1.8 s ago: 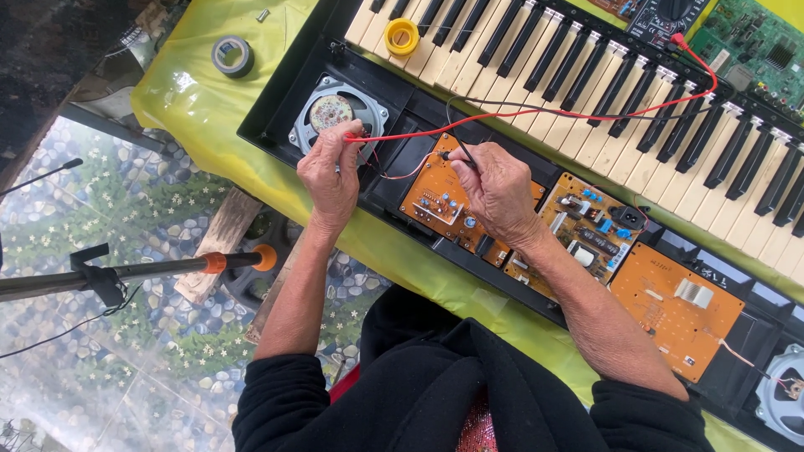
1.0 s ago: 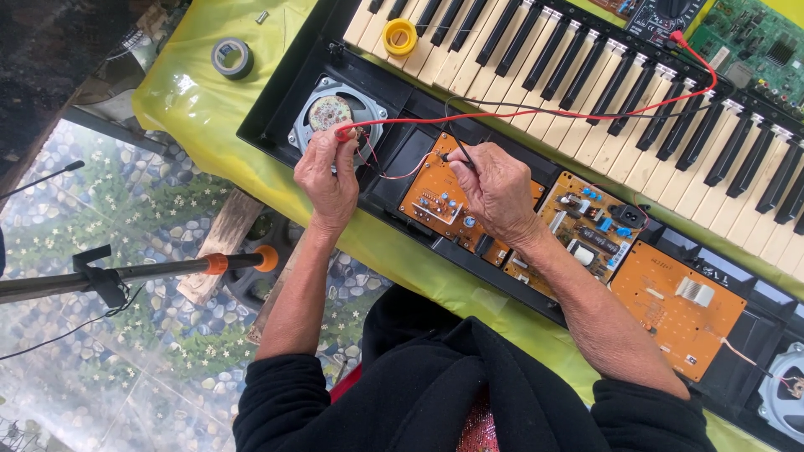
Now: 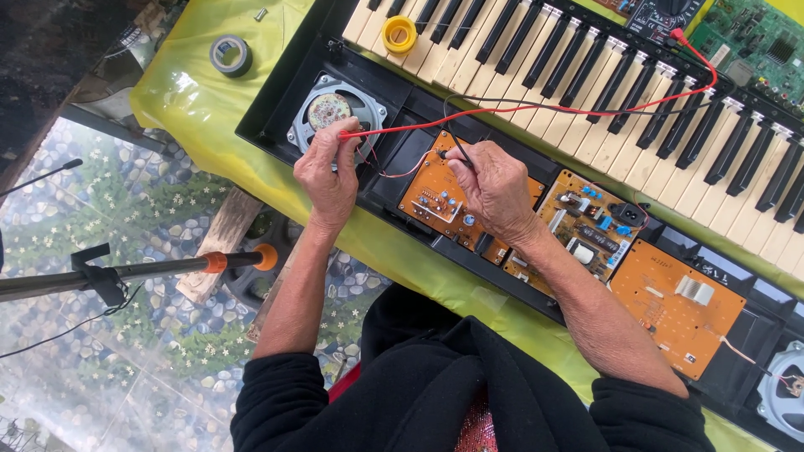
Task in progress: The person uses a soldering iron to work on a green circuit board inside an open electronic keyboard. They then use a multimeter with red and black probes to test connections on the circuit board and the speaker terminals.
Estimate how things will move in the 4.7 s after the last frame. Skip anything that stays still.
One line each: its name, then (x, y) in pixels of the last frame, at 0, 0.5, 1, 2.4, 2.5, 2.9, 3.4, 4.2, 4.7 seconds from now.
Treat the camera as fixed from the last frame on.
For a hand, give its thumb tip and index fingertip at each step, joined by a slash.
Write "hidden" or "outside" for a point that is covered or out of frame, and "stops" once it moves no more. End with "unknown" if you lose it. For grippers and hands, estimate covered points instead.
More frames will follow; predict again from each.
red multimeter probe: (345, 136) (347, 134) (370, 134) (678, 198) (665, 179) (649, 129) (626, 72) (632, 104) (624, 89)
black multimeter probe: (465, 156) (463, 155) (488, 160) (732, 263) (727, 259) (702, 278) outside (778, 218) outside
left hand: (359, 134)/(357, 121) (360, 132)/(361, 123) (383, 131)/(383, 130) (678, 206)/(685, 204) (663, 187)/(667, 187) (661, 122)/(653, 125) (636, 61)/(631, 59) (641, 96)/(640, 96) (634, 67)/(661, 31)
right hand: (451, 160)/(447, 154) (450, 160)/(449, 153) (474, 160)/(482, 145) (712, 235)/(703, 244) (714, 232)/(701, 243) (713, 251)/(695, 272) outside outside/(794, 214) outside

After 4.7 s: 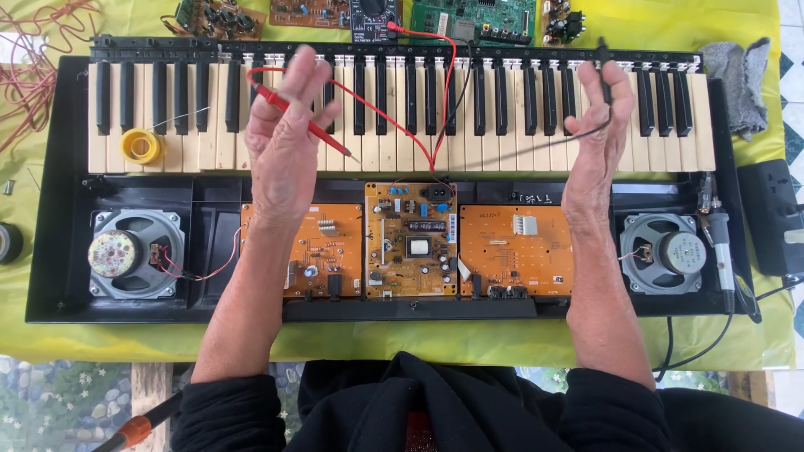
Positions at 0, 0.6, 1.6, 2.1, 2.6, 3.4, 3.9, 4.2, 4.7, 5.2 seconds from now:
red multimeter probe: (308, 123) (367, 147) (389, 176) stops
black multimeter probe: (604, 78) (521, 155) (489, 194) (486, 193) (485, 188) (478, 186) (482, 193) (482, 187) (470, 183) (468, 187)
left hand: (300, 103)/(299, 66) (389, 141)/(378, 148) (406, 175)/(388, 178) (410, 181)/(391, 178) (410, 185)/(392, 180) (407, 178)/(389, 174) (404, 182)/(389, 177) stops
right hand: (605, 117)/(610, 67) (554, 127)/(530, 143) (477, 171)/(470, 190) (472, 182)/(469, 190) (475, 175)/(472, 180) (472, 178)/(472, 180) stops

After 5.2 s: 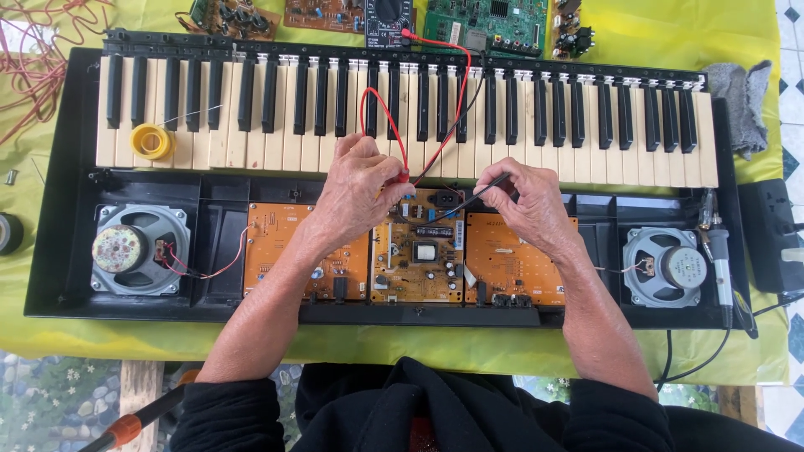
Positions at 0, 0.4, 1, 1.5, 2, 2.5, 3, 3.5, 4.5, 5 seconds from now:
red multimeter probe: (402, 180) (402, 179) (402, 178) (381, 154) (401, 222) (512, 297) (491, 303) (472, 312) (337, 307) (574, 321)
black multimeter probe: (479, 193) (476, 196) (478, 197) (545, 164) (538, 307) (520, 362) (529, 344) (519, 349) (706, 325) (747, 295)
left hand: (413, 188)/(400, 184) (414, 187)/(399, 184) (417, 185)/(401, 181) (397, 157)/(398, 151) (401, 229)/(422, 191) (499, 319)/(483, 332) (491, 348)/(489, 342) (502, 343)/(518, 325) (381, 319)/(396, 305) (556, 280)/(580, 268)
right hand: (477, 187)/(483, 187) (475, 189)/(481, 187) (474, 184)/(480, 184) (531, 164)/(541, 144) (529, 319)/(522, 295) (518, 374)/(506, 354) (526, 349)/(506, 342) (514, 359)/(498, 357) (703, 321)/(702, 312) (749, 286)/(751, 282)

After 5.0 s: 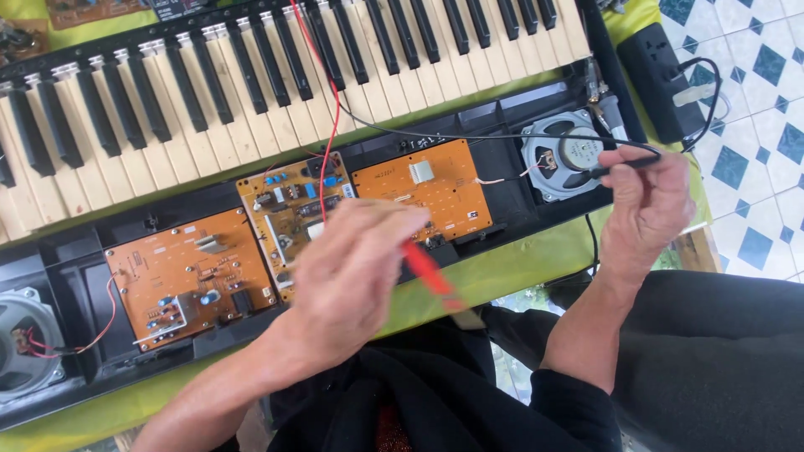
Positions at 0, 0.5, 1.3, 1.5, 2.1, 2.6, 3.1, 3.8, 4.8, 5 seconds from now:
red multimeter probe: (430, 272) (522, 183) (511, 162) (545, 161) (528, 162) (467, 165) (477, 159) (551, 128) stops
black multimeter probe: (624, 166) (622, 133) (558, 153) (572, 172) (561, 159) (603, 146) (576, 139) (599, 146) (587, 166) (586, 166)
left hand: (401, 235)/(418, 214) (484, 183)/(490, 175) (467, 164)/(483, 167) (521, 144)/(512, 151) (520, 221)/(504, 178) (487, 173)/(491, 168) (487, 169)/(492, 159) (564, 135)/(563, 129) (555, 136)/(553, 134) (555, 137)/(553, 138)
right hand: (624, 156)/(625, 151) (622, 120)/(631, 117) (550, 158)/(534, 145) (543, 166)/(535, 148) (540, 164)/(536, 159) (586, 139)/(582, 136) (571, 128)/(565, 131) (586, 139)/(583, 141) (576, 151)/(583, 155) (574, 153)/(581, 157)

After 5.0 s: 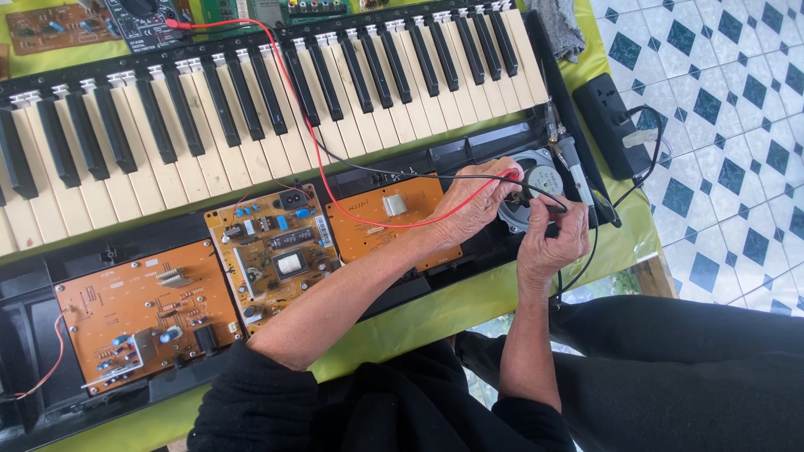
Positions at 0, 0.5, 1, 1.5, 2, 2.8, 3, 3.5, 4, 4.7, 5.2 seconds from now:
red multimeter probe: (513, 175) (516, 173) (517, 173) (517, 174) (516, 175) (517, 174) (518, 180) (497, 208) (390, 251) (159, 253) (170, 238)
black multimeter probe: (548, 207) (547, 209) (548, 209) (548, 212) (547, 212) (549, 209) (550, 210) (538, 215) (480, 210) (423, 203) (318, 178)
left hand: (519, 180)/(518, 180) (523, 178)/(521, 178) (526, 181)/(523, 171) (525, 185)/(525, 176) (525, 182)/(526, 174) (523, 188)/(524, 178) (520, 191)/(523, 183) (499, 216)/(502, 203) (393, 266)/(382, 275) (174, 259)/(183, 244) (188, 238)/(186, 228)
right hand: (536, 195)/(543, 198) (534, 195)/(540, 201) (539, 196)/(542, 201) (540, 199)/(542, 203) (537, 199)/(541, 202) (539, 195)/(541, 200) (538, 196)/(542, 198) (521, 204)/(523, 205) (459, 203)/(466, 203) (429, 198)/(425, 192) (290, 185)/(301, 181)

